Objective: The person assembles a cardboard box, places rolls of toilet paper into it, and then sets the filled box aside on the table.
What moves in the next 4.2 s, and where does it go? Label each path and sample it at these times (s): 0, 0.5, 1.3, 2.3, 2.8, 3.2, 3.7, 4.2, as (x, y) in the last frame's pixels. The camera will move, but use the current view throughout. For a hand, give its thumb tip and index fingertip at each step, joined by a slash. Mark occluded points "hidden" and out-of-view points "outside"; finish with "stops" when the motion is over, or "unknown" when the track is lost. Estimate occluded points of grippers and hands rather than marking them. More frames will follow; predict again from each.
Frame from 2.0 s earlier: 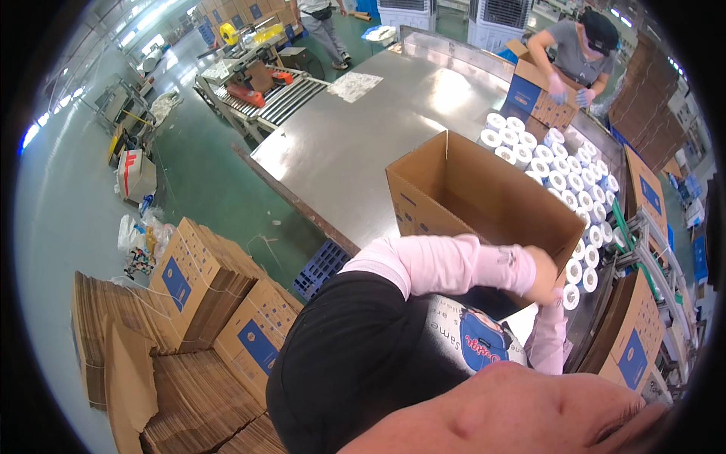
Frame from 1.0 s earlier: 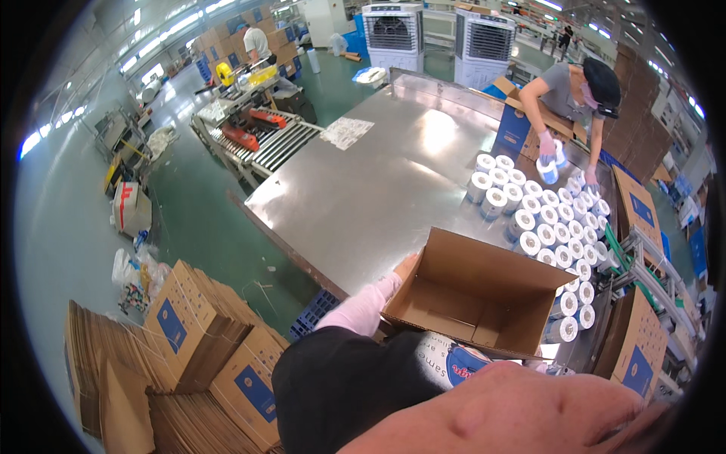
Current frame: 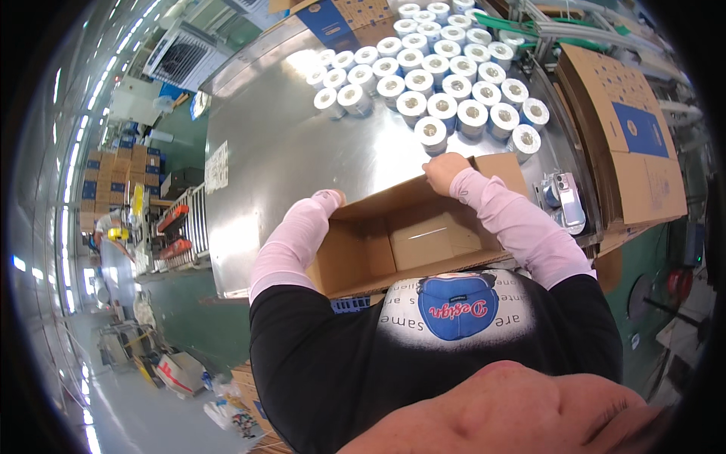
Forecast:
brown cardboard box with blue label: (408, 233) (425, 220) stops
pair of wrapped toilet paper rolls: (422, 119) (427, 111) (389, 110) (427, 223) stops
pair of wrapped toilet paper rolls: (488, 118) (488, 116) (509, 95) (457, 208) stops
pair of wrapped toilet paper rolls: hidden hidden (450, 86) (450, 86) (464, 105) (452, 109) (348, 130) (346, 245)
pair of wrapped toilet paper rolls: hidden hidden hidden (530, 132) (538, 136) (504, 170) (508, 86) (401, 226)
left hand: (350, 210)/(343, 202) (430, 142)/(427, 124) (389, 137)/(385, 113) (429, 127)/(436, 116) (458, 132)/(461, 126) (452, 130)/(448, 124) (337, 139)/(342, 129) (357, 252)/(355, 237)
right hand: (435, 180)/(435, 175) (483, 115)/(482, 102) (519, 103)/(509, 97) (524, 148)/(524, 130) (534, 142)/(535, 125) (502, 177)/(503, 161) (514, 97)/(497, 97) (408, 236)/(399, 229)

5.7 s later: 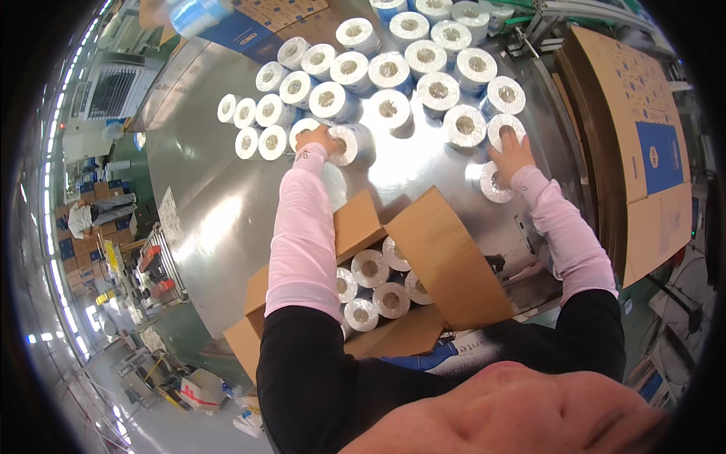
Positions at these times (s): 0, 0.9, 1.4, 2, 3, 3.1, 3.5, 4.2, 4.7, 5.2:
pair of wrapped toilet paper rolls: (327, 141) (301, 342) (313, 331) (301, 318) (301, 318) (301, 318) (301, 318) (301, 318) (301, 318) hidden
pair of wrapped toilet paper rolls: (501, 157) (387, 265) (350, 302) hidden (343, 302) stops
pair of wrapped toilet paper rolls: hidden hidden hidden (380, 109) (303, 224) (320, 251) (373, 303) stops
pair of wrapped toilet paper rolls: hidden hidden (442, 230) (485, 119) (499, 130) (503, 123) (411, 293) (403, 278) stops
pair of wrapped toilet paper rolls: hidden hidden hidden hidden hidden hidden (407, 174) (418, 108) (414, 130) (323, 147)
pair of wrapped toilet paper rolls: hidden hidden hidden hidden hidden hidden (468, 64) (468, 64) (473, 88) (502, 187)
left hand: (338, 146)/(326, 132) (285, 362)/(282, 343) (313, 321)/(313, 294) (397, 117)/(396, 98) (290, 264)/(297, 226) (299, 290)/(305, 251) (370, 330)/(381, 309) (434, 137)/(430, 108) (422, 143)/(418, 124) (305, 159)/(312, 121)
right hand: (499, 173)/(491, 148) (368, 323)/(348, 295) (349, 328)/(330, 316) (496, 126)/(489, 106) (503, 163)/(498, 139) (509, 154)/(499, 125) (418, 304)/(402, 294) (467, 115)/(458, 91) (464, 97)/(466, 83) (490, 198)/(495, 195)

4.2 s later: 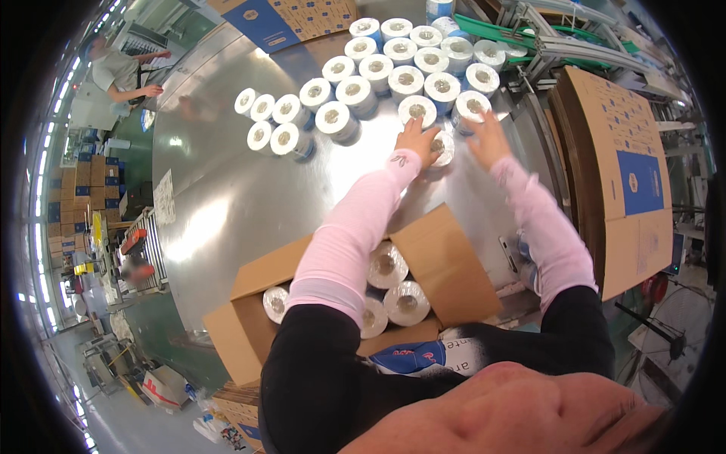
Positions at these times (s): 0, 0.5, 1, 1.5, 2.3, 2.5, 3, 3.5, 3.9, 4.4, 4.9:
brown cardboard box with blue label: (357, 295) (357, 295) (357, 295) (357, 295) (357, 295) (357, 295) (357, 295) (357, 295) (357, 295) (357, 295) (346, 285)
pair of wrapped toilet paper rolls: (427, 129) (419, 148) (351, 136) (258, 346) (248, 319) stops
pair of wrapped toilet paper rolls: (476, 95) (477, 119) (492, 212) (301, 325) stops
pair of wrapped toilet paper rolls: hidden hidden hidden hidden (306, 134) (318, 125) (302, 142) (320, 162) (314, 219) (334, 296) (368, 294)
pair of wrapped toilet paper rolls: hidden hidden (465, 80) (465, 80) (465, 80) (475, 119) (458, 131) (485, 187) (480, 171) (379, 256) (425, 292)
left hand: (437, 156)/(437, 130) (425, 161)/(423, 144) (334, 140)/(344, 113) (262, 351)/(260, 336) (325, 160)/(313, 148) (348, 117)/(328, 111) (317, 139)/(302, 137) (318, 161)/(309, 155) (295, 213)/(310, 186) (345, 328)/(342, 304) (238, 324)/(220, 319)
right hand: (469, 141)/(464, 118) (468, 126)/(472, 114) (479, 222)/(484, 220) (319, 321)/(301, 308) (420, 172)/(420, 146) (471, 114)/(471, 98) (438, 134)/(454, 122) (467, 209)/(472, 195) (492, 178)/(485, 172) (385, 285)/(370, 277) (477, 277)/(479, 251)

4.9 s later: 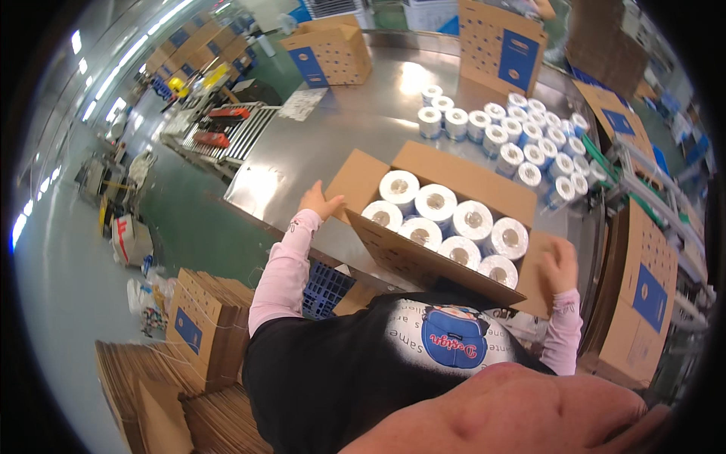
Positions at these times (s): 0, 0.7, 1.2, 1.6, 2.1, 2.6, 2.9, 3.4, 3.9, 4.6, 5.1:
brown cardboard box with blue label: (440, 233) (440, 230) (447, 242) (450, 236) (345, 172) (294, 102) stops
brown cardboard box with blue label: (643, 293) (643, 293) (643, 293) (643, 293) (643, 293) (643, 293) (643, 293) (643, 293) (641, 303) (641, 301) (606, 175)
left hand: (340, 196)/(321, 185) (417, 257)/(401, 241) (420, 200)/(416, 178) (432, 207)/(436, 195) (387, 209)/(404, 191) (363, 201)/(358, 179) (378, 268)/(376, 267) (368, 264)/(367, 263) (377, 270)/(374, 269) (398, 285)/(394, 282) (410, 253)/(409, 243)
right hand: (544, 256)/(551, 241) (495, 183)/(498, 176) (499, 262)/(494, 254) (531, 262)/(536, 249) (417, 212)/(420, 205) (403, 213)/(392, 206) (408, 323)/(380, 342) (515, 426)/outside (610, 286)/(620, 284) (599, 337)/(608, 325) (597, 308)/(612, 278)

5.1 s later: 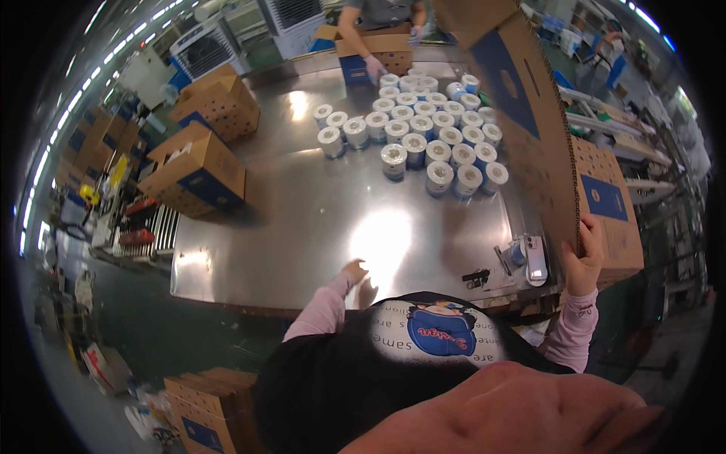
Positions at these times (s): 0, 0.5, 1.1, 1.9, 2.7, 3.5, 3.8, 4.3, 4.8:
brown cardboard box with blue label: (528, 125) (368, 242) (385, 218) (409, 211) (465, 223) (366, 214) (355, 210) (344, 213) (346, 215)
left hand: (370, 270)/(365, 261) (282, 148)/(252, 152) (285, 198)/(297, 151) (369, 179)/(362, 176) (368, 266)/(378, 266) (446, 265)/(439, 254) (432, 250)/(426, 241) (424, 246)/(418, 244) (443, 240)/(436, 235)
right hand: (568, 244)/(571, 214) (454, 279)/(428, 244) (511, 169)/(500, 169) (470, 159)/(467, 132) (567, 215)/(560, 214) (615, 350)/(598, 358) (615, 376)/(619, 364) (605, 376)/(615, 372) (465, 203)/(454, 175)

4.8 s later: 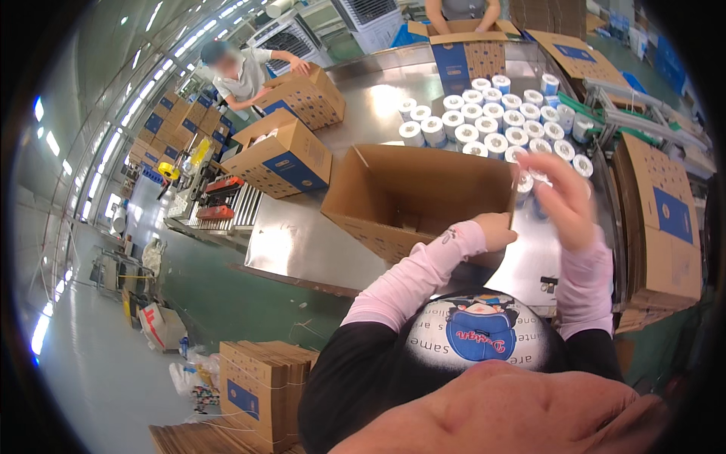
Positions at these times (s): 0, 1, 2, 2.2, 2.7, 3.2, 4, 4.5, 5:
brown cardboard box with blue label: (422, 202) (473, 233) (473, 228) (481, 229) (476, 244) stops
left hand: (514, 234)/(508, 230) (394, 219)/(394, 217) (422, 178)/(397, 168) (444, 203)/(434, 173) (449, 216)/(435, 204) (444, 220)/(452, 194) stops
right hand: (534, 192)/(524, 163) (543, 233)/(546, 223) (528, 179)/(544, 167) (523, 187)/(530, 165) (509, 215)/(517, 207) stops

